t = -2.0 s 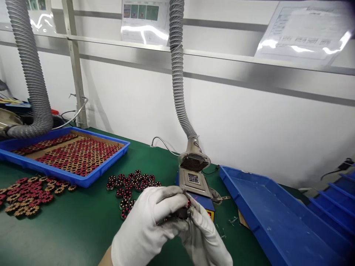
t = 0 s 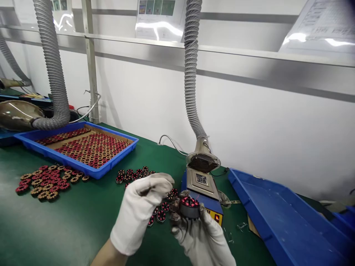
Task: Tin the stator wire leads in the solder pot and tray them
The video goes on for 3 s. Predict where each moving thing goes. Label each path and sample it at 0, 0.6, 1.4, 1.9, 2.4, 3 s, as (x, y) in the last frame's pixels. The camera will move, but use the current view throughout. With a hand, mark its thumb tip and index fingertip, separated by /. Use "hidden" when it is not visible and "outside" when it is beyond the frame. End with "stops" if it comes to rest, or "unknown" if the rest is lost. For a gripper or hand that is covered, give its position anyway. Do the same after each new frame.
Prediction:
red-wound stator: (190, 207) (190, 210) (192, 215) (193, 217) (188, 220) (191, 210)
left hand: (170, 197)/(178, 191) (166, 200)/(176, 194) (177, 210)/(188, 215) (177, 208)/(187, 215) (190, 211)/(194, 195) (174, 196)/(175, 188)
right hand: (201, 207)/(187, 195) (203, 213)/(192, 196) (202, 218)/(194, 196) (203, 219)/(193, 198) (182, 220)/(191, 214) (185, 214)/(194, 210)

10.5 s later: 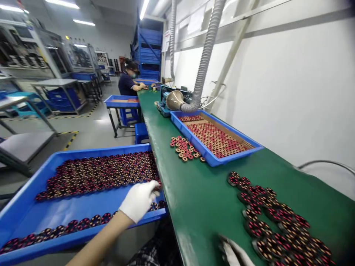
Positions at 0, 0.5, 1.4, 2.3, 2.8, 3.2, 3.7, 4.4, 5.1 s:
left hand: (156, 193)/(160, 189) (152, 190)/(153, 182) unknown

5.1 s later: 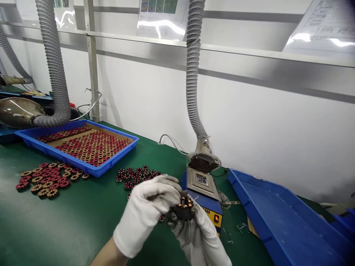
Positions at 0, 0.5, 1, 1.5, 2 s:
copper-wound stator: (185, 207) (187, 211) (189, 212) (192, 211) (186, 211)
left hand: (171, 200)/(180, 199) (175, 203)/(182, 204) (172, 204)/(181, 205) (176, 203)/(184, 211) (178, 195)/(182, 190)
right hand: (195, 205)/(185, 192) (198, 207)/(188, 199) (203, 214)/(192, 192) (193, 220)/(196, 195) (179, 213)/(197, 213)

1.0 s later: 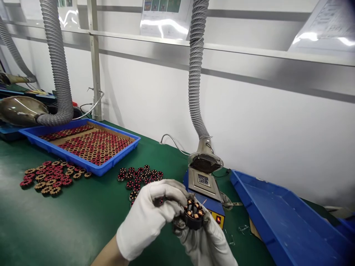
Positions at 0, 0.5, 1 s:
left hand: (175, 204)/(184, 206) (180, 204)/(188, 212) (181, 196)/(185, 191)
right hand: (207, 215)/(195, 192) (197, 221)/(199, 196) (182, 214)/(201, 214)

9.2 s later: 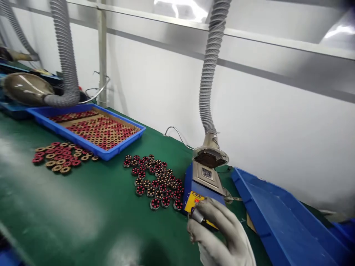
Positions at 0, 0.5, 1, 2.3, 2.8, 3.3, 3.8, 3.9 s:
copper-wound stator: (199, 216) (139, 251) (144, 253) hidden hidden hidden hidden hidden
dark wound stator: hidden hidden hidden hidden hidden hidden (155, 192) (182, 192)
right hand: (197, 231)/(190, 227) outside (156, 257)/(152, 225) unknown

